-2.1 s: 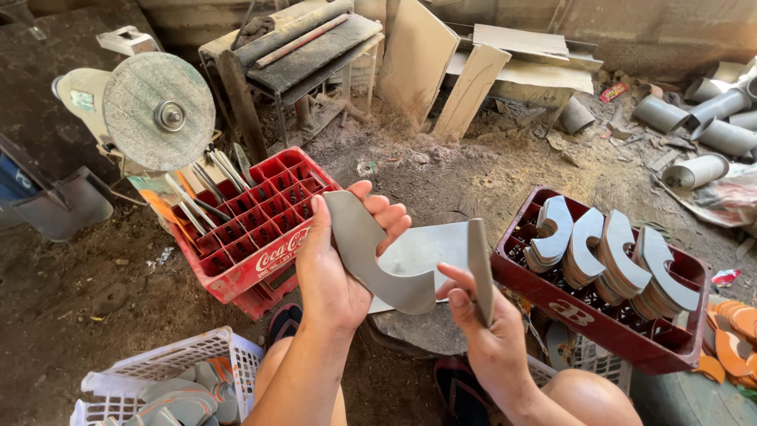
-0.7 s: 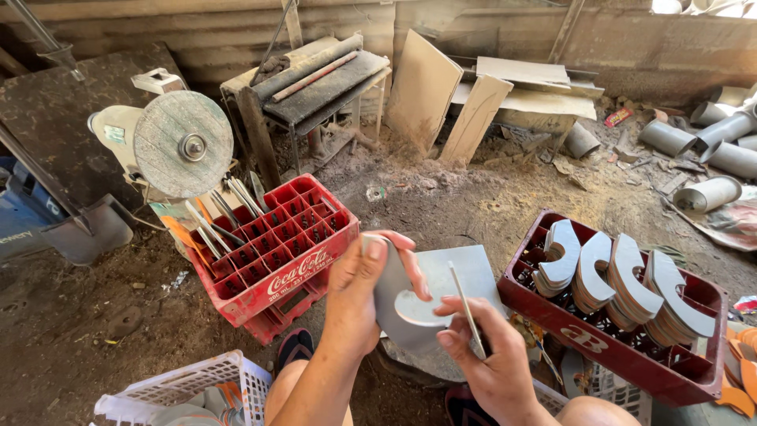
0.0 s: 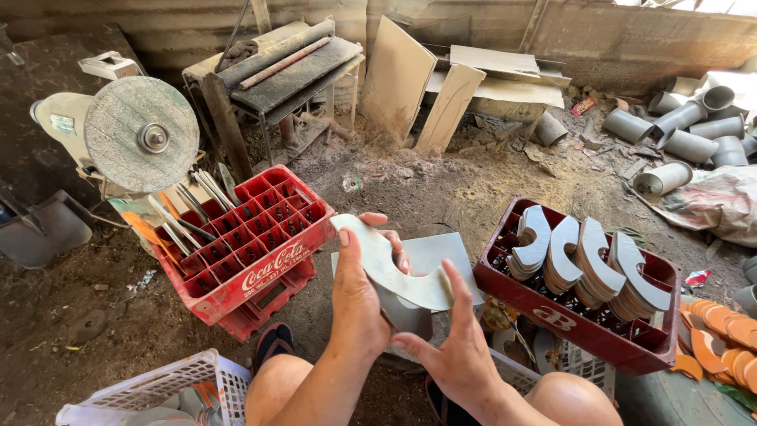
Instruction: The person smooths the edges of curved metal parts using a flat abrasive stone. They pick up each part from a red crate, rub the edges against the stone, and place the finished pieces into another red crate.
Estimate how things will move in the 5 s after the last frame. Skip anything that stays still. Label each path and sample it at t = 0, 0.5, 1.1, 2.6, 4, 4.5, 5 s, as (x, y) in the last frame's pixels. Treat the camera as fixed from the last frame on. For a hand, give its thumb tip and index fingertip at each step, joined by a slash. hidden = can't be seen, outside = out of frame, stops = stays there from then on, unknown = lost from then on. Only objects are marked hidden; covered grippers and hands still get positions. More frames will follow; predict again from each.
gray C-shaped flat piece: (403, 315) (436, 237) (397, 262) (390, 261) (354, 302) (328, 308) (329, 310)
gray C-shaped flat piece: (388, 270) (327, 253) (384, 267) (385, 264) (348, 306) (326, 309) (327, 311)
left hand: (340, 233)/(377, 225) (270, 204)/(331, 198) (355, 233)/(405, 218) (364, 230)/(394, 228) (327, 262)/(358, 259) (300, 256)/(336, 257) (295, 259)/(338, 254)
right hand: (395, 339)/(452, 262) (441, 290)/(453, 263) (404, 320)/(419, 286) (398, 308)/(406, 284) (361, 357)/(375, 309) (352, 370)/(369, 321) (358, 370)/(372, 323)

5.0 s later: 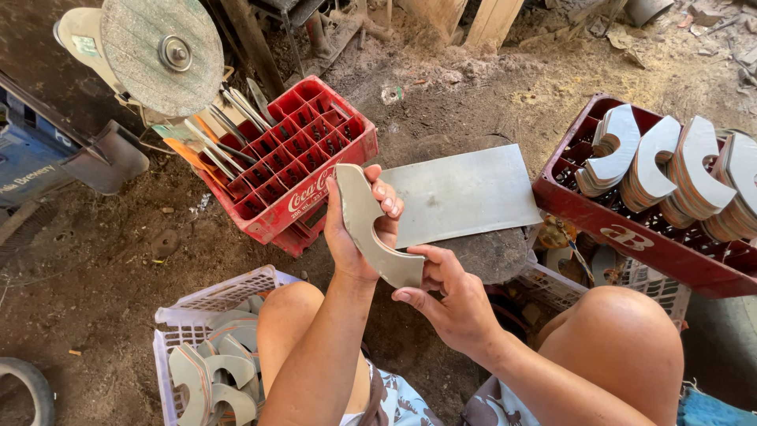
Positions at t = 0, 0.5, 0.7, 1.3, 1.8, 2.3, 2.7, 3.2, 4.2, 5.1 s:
gray C-shaped flat piece: (365, 233) (359, 238) (369, 232) (377, 242) (384, 238) (406, 248) (409, 262) (411, 259) (424, 276) hidden
gray C-shaped flat piece: (363, 234) (361, 236) (368, 233) (373, 245) (379, 241) (403, 248) (407, 261) (409, 259) (420, 278) hidden
left hand: (326, 178)/(373, 171) (311, 194)/(369, 190) (329, 179)/(383, 176) (354, 189)/(379, 197) (358, 187)/(394, 189) (402, 189)/(408, 208) (402, 190)/(404, 215) (400, 192)/(401, 226) (404, 205)/(406, 239) (403, 170)/(426, 164)
right hand: (399, 293)/(413, 246) (405, 297)/(412, 255) (408, 291)/(412, 249) (431, 256)/(403, 256) (402, 297)/(412, 259) (398, 277)/(425, 278) (416, 251)/(419, 280) (416, 257)/(424, 283) (423, 268)/(434, 309) (483, 249)/(488, 236)

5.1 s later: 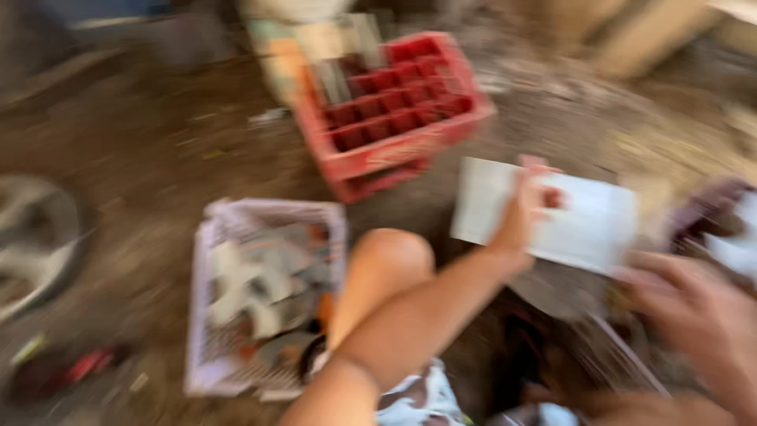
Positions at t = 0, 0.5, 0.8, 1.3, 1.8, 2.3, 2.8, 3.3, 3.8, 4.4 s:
smooth gray C-shaped piece: hidden hidden hidden hidden hidden hidden hidden (577, 222) (637, 211) (570, 225)
dark mottled C-shaped piece: hidden hidden hidden hidden hidden hidden hidden (580, 226) (648, 215) (591, 215)
left hand: (540, 171)/(561, 172) (556, 206)/(567, 205) (567, 213)/(583, 225) (592, 227)/(596, 239) (421, 104)/(424, 110) (337, 96)/(340, 91) (322, 59)/(335, 61) (544, 204)/(574, 209) (628, 182)/(624, 174) (578, 176)/(588, 166)
right hand: (597, 279)/(601, 269) (721, 238)/(736, 244) outside outside (634, 204)/(663, 191) (596, 213)/(612, 194) (606, 220)/(619, 204) (580, 246)/(607, 218) (639, 238)/(615, 233) (588, 236)/(583, 227)

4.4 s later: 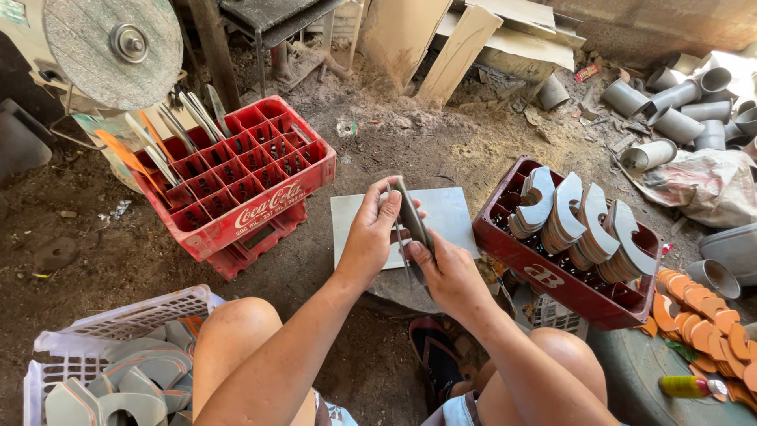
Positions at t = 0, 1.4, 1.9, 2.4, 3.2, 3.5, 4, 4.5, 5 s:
smooth gray C-shaped piece: (400, 237) (380, 252) (370, 263) (394, 245) (386, 247) (386, 247) (385, 250) (385, 253) (375, 244)
dark mottled C-shaped piece: (412, 225) (403, 232) (405, 243) (453, 199) (414, 216) (412, 216) (410, 218) (409, 221) (395, 225)
left hand: (390, 194)/(399, 184) (386, 188)/(389, 198) (392, 199)/(391, 217) (382, 186)/(405, 199) (384, 194)/(411, 178) (386, 193)/(413, 178) (388, 193)/(414, 174) (388, 195)/(415, 179) (362, 183)/(395, 170)
right hand: (413, 243)/(411, 236) (404, 261)/(425, 265) (409, 266)/(431, 273) (472, 218)/(466, 212) (425, 255)/(436, 228) (419, 260)/(431, 233) (413, 263)/(427, 234) (412, 264)/(425, 235) (406, 280)/(434, 220)

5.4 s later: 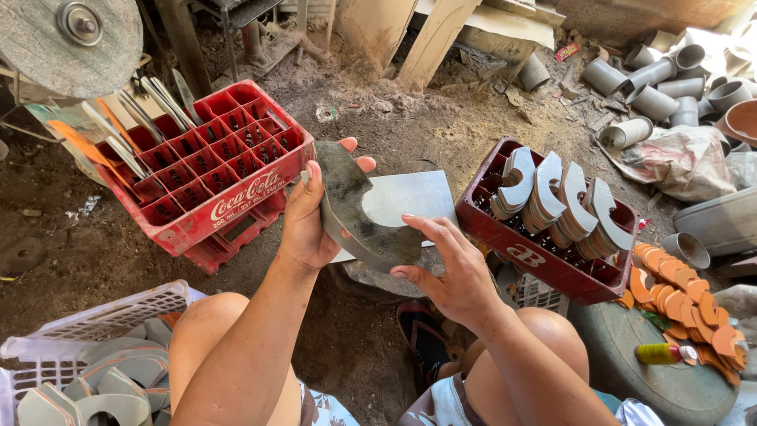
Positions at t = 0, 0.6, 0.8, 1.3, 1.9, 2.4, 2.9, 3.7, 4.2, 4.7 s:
smooth gray C-shaped piece: (339, 230) (339, 223) (339, 222) (350, 233) (344, 244) (407, 185) (364, 208) stops
dark mottled C-shaped piece: (352, 214) (342, 220) (341, 218) (357, 202) (341, 210) (325, 210) (350, 218) stops
left hand: (307, 163)/(348, 146) (299, 168)/(341, 146) (297, 169)/(337, 147) (304, 163)/(336, 144) (289, 163)/(322, 145) (288, 159)/(330, 144) (328, 172)/(371, 161) (328, 177)/(361, 162) stops
right hand: (393, 275)/(407, 217) (389, 295)/(411, 218) (387, 298)/(406, 223) (379, 260)/(429, 197) (351, 284)/(371, 233) (404, 238)/(418, 214) (371, 258)/(388, 223) (369, 261)/(382, 226) stops

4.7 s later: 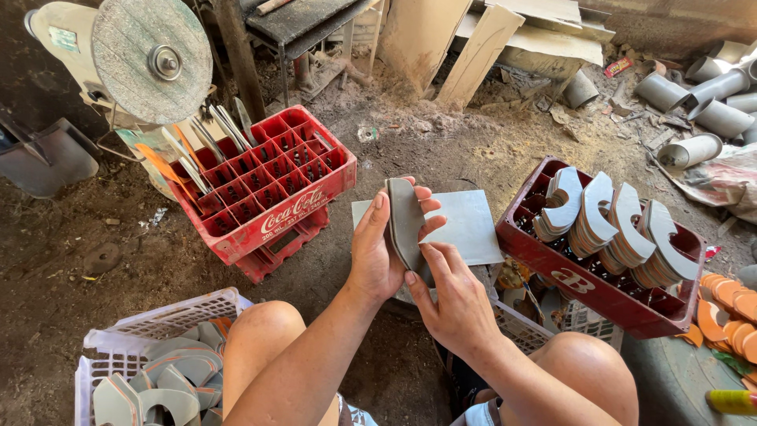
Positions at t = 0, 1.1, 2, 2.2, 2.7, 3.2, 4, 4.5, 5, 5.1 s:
smooth gray C-shaped piece: (406, 224) (381, 235) (385, 248) (401, 250) (404, 240) (408, 247) (400, 266) (375, 272) (369, 245) (375, 238)
dark mottled C-shaped piece: (396, 228) (379, 237) (382, 249) (399, 250) (401, 240) (405, 248) (397, 267) (373, 272) (365, 246) (368, 240)
left hand: (376, 196)/(408, 182) (346, 177)/(384, 173) (375, 193)/(395, 200) (398, 203)/(415, 213) (389, 199)/(404, 206) (400, 203)/(414, 209) (384, 186)/(392, 226) (375, 203)/(366, 233) (334, 178)/(360, 197) (341, 182)/(369, 191)
right hand: (410, 276)/(425, 245) (413, 293)/(425, 246) (418, 279)/(416, 271) (406, 288)/(421, 266) (409, 282)/(420, 252) (406, 286)/(418, 265) (392, 275)/(412, 283) (368, 280)/(388, 293) (373, 283)/(391, 274) (379, 276)/(390, 271)

